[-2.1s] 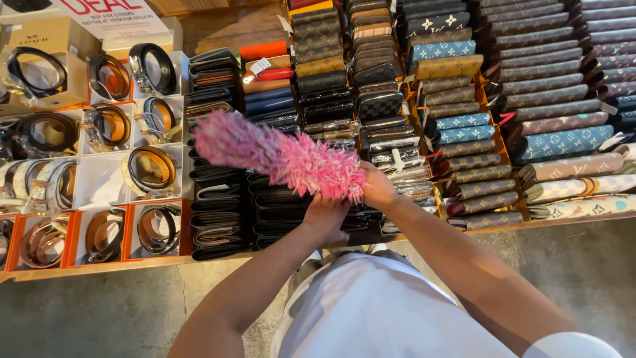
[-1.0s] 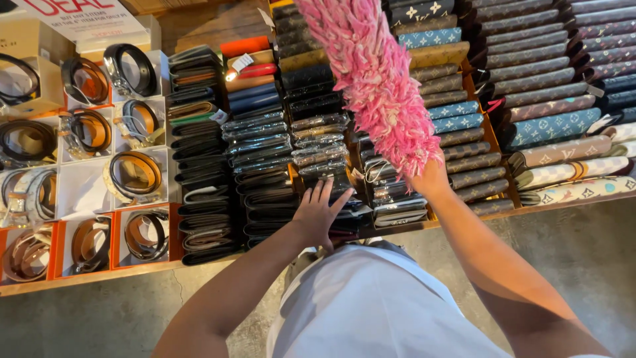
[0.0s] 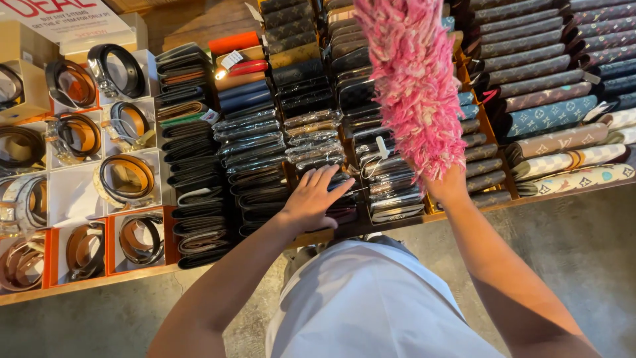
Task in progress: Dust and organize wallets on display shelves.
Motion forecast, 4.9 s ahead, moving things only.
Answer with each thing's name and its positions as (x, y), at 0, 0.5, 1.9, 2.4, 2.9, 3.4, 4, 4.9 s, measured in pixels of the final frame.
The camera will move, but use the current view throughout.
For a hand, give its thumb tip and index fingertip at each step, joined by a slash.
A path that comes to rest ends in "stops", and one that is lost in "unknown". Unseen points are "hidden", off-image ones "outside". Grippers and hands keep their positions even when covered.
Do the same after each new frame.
pink fluffy duster: (415, 80) (425, 83) (439, 86) (345, 140) (375, 106) (360, 115) (397, 84) (307, 73)
black plastic-wrapped wallet: hidden hidden (323, 152) (298, 150) (301, 112) (293, 84) (316, 139) (315, 153)
left hand: (334, 228)/(349, 179) (333, 216)/(338, 187) (308, 155)/(309, 154) (276, 118)/(277, 112) (270, 114)/(271, 109) (272, 98)/(273, 78) (305, 149)/(307, 134) (312, 160)/(306, 145)
right hand: (412, 162)/(417, 145) (413, 159)/(420, 141) (430, 168)/(435, 156) (411, 191)/(412, 185) (429, 177)/(422, 174) (401, 185)/(403, 188) (391, 160)/(398, 165) (338, 156)/(342, 135)

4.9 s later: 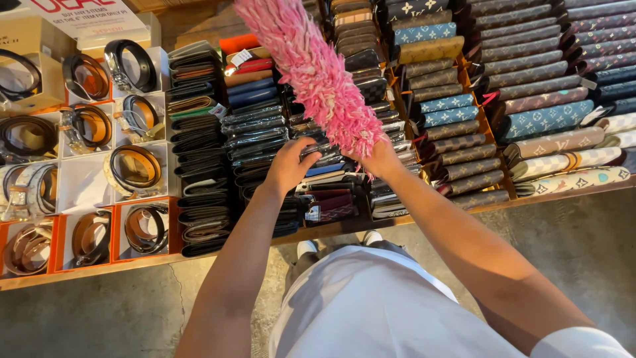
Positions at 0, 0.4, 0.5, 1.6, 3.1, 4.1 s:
pink fluffy duster: (316, 72) (306, 75) (314, 74) (310, 73) (367, 56) (397, 76)
black plastic-wrapped wallet: (322, 150) (315, 148) (317, 149) (317, 150) (329, 163) (329, 163)
left hand: (319, 156)/(313, 142) (322, 163)/(307, 136) (319, 168)/(303, 133) (312, 182)/(317, 164) (305, 165)/(310, 156) (304, 164)/(312, 158)
right hand: (344, 154)/(348, 134) (347, 148)/(344, 134) (349, 146)/(346, 132) (346, 148)/(344, 126) (383, 133)/(383, 114) (404, 147)/(408, 129)

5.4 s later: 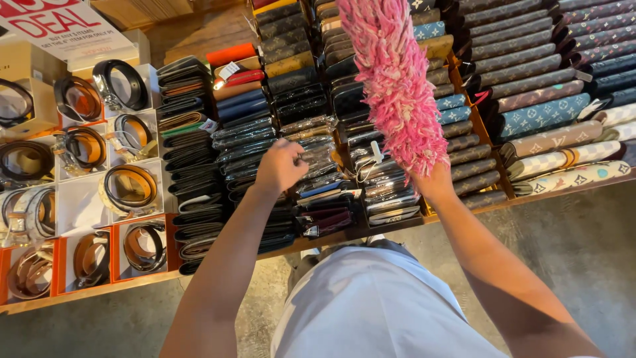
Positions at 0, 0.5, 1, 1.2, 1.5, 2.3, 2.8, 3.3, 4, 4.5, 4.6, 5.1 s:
pink fluffy duster: (395, 78) (330, 133) (360, 115) (342, 130) (383, 87) (320, 148) (385, 77) (283, 67) (317, 68) (321, 71) (317, 73) (306, 80)
brown plastic-wrapped wallet: (314, 154) (291, 151) (288, 116) (284, 112) (280, 108) (290, 116) (295, 121) (305, 136) (315, 128) (317, 130) (315, 135) (309, 141)
left hand: (301, 163)/(300, 154) (277, 130)/(279, 122) (268, 127)/(268, 118) (267, 126)/(269, 115) (261, 128)/(265, 121) (263, 118)/(277, 118) (277, 135)/(282, 122) (300, 143)/(304, 128) (303, 165)/(303, 153) (300, 155)/(294, 155) (303, 160)/(297, 160) (311, 176)/(303, 162)
right hand: (403, 166)/(409, 148) (396, 189)/(393, 182) (418, 183)/(415, 180) (423, 189)/(415, 182) (423, 179)/(421, 181) (401, 209)/(398, 197) (382, 145)/(389, 145) (331, 130)/(328, 111) (348, 123)/(343, 110) (348, 132)/(345, 115) (348, 134)/(344, 118) (345, 140)/(339, 127)

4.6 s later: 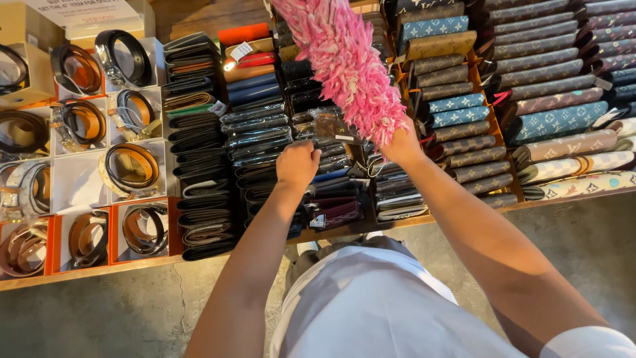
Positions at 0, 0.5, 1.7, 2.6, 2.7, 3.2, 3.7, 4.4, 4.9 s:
pink fluffy duster: (343, 62) (330, 68) (283, 101) (303, 79) (317, 68) (400, 55) (422, 63) (444, 77) (454, 79)
left hand: (317, 151)/(310, 150) (324, 169)/(316, 153) (327, 189)/(328, 163) (324, 164)/(329, 149) (324, 162)/(333, 147) (321, 156)/(334, 147) (322, 157)/(333, 150) (335, 214)/(350, 153) (351, 227)/(364, 183)
right hand: (368, 129)/(365, 112) (364, 134)/(358, 121) (346, 147)/(339, 138) (346, 153)/(345, 134) (355, 137)/(355, 123) (397, 124)/(394, 114) (413, 124)/(415, 107) (422, 128)/(423, 115) (429, 137)/(432, 119)

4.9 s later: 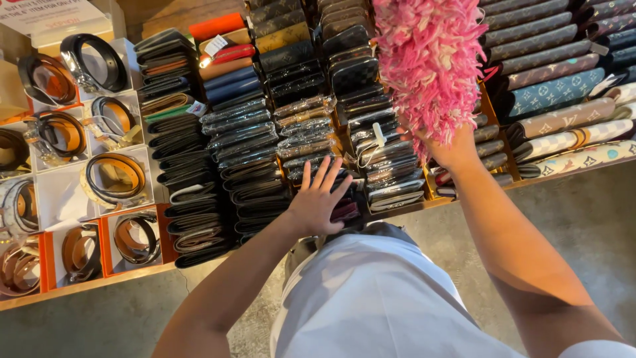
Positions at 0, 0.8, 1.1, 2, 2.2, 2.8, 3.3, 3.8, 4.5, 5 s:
pink fluffy duster: (432, 62) (432, 56) (410, 54) (384, 59) (379, 58) (367, 58) (373, 60) (370, 59) (348, 109) (364, 82)
black plastic-wrapped wallet: hidden hidden (307, 129) (311, 124) (312, 122) (316, 120) (317, 125) (289, 91) (262, 54) (260, 68)
left hand: (340, 223)/(350, 177) (328, 212)/(358, 182) (332, 182)/(334, 154) (296, 131)/(296, 130) (296, 131)/(294, 128) (306, 142)/(307, 125) (302, 134)/(302, 128) (275, 90)/(272, 93) (252, 76)/(256, 74) (235, 76)/(243, 58)
right hand: (411, 126)/(414, 106) (409, 130)/(413, 109) (409, 135)/(417, 109) (403, 151)/(408, 128) (403, 152)/(407, 130) (399, 156)/(402, 141) (400, 157)/(404, 135) (406, 153)/(409, 151) (419, 156)/(412, 144) (412, 156)/(413, 143)

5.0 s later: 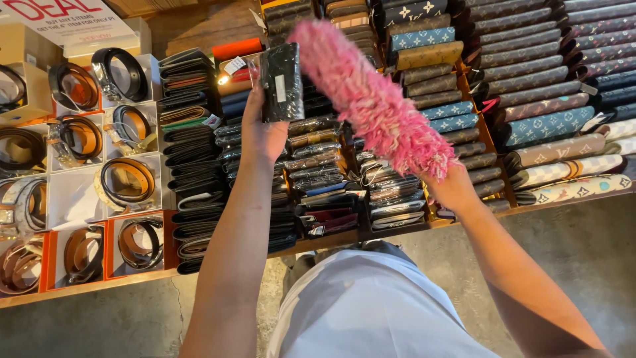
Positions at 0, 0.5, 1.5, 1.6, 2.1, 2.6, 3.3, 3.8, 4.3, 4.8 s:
pink fluffy duster: (373, 101) (327, 136) (404, 82) (403, 82) (383, 81) (381, 81) (384, 77) (380, 80) (384, 80) (385, 79)
black plastic-wrapped wallet: (280, 83) (296, 64) (290, 91) (294, 99) (304, 99) (315, 117) (317, 112) (308, 112) (308, 112) hidden
dark brown plastic-wrapped wallet: hidden hidden hidden hidden hidden hidden hidden (324, 129) (325, 132) (319, 102)
left hand: (257, 89)/(265, 73) (287, 88)/(309, 79) (276, 103)/(293, 102) (271, 102)/(285, 99) (290, 113)/(294, 93) (302, 123)/(312, 111) (297, 123)/(308, 105) (307, 136)/(311, 129) (305, 135)/(308, 132) (305, 108)/(306, 99)
right hand: (415, 171)/(417, 159) (408, 183)/(404, 169) (428, 159)/(429, 156) (427, 163)/(427, 162) (416, 170)/(417, 172) (412, 166)/(414, 167) (413, 162)/(415, 163) (411, 165)/(413, 172) (412, 166)/(415, 170) (413, 165)/(415, 166)

